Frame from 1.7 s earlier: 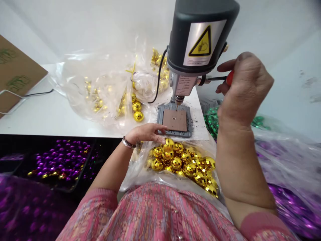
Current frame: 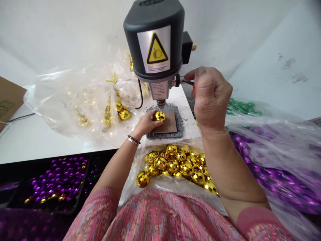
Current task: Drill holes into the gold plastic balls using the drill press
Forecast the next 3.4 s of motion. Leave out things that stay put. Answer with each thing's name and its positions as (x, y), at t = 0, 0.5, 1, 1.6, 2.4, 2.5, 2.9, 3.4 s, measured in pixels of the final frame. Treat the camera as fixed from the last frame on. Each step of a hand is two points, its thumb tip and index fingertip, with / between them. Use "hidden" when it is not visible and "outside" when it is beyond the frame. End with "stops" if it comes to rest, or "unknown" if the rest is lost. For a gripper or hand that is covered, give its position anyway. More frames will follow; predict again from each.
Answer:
gold faceted plastic ball: (160, 116) (163, 117) (163, 118) (160, 125) (176, 180) stops
gold faceted plastic ball: (124, 114) (124, 114) (124, 114) (124, 114) (134, 114) (135, 114) (138, 115) (155, 117)
drill press lever with red knob: (190, 82) (186, 83) (185, 89) (190, 80) (188, 82) stops
left hand: (162, 122)/(159, 111) (165, 125)/(164, 110) (166, 125)/(165, 112) (164, 135)/(164, 119) (131, 111)/(132, 112) (130, 111)/(132, 113) (141, 113)/(140, 113) (158, 120)/(156, 112)
right hand: (203, 63)/(185, 82) (197, 79)/(183, 87) (189, 98)/(180, 99) (205, 54)/(187, 73) (202, 62)/(185, 80) (203, 63)/(184, 80) (203, 66)/(184, 81) (203, 66)/(184, 82)

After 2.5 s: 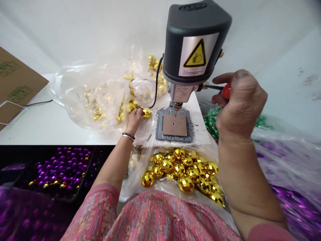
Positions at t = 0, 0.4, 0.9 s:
gold faceted plastic ball: (146, 113) (150, 115) (167, 118)
left hand: (142, 109)/(143, 111) (153, 112)/(151, 113) (170, 122)/(168, 113)

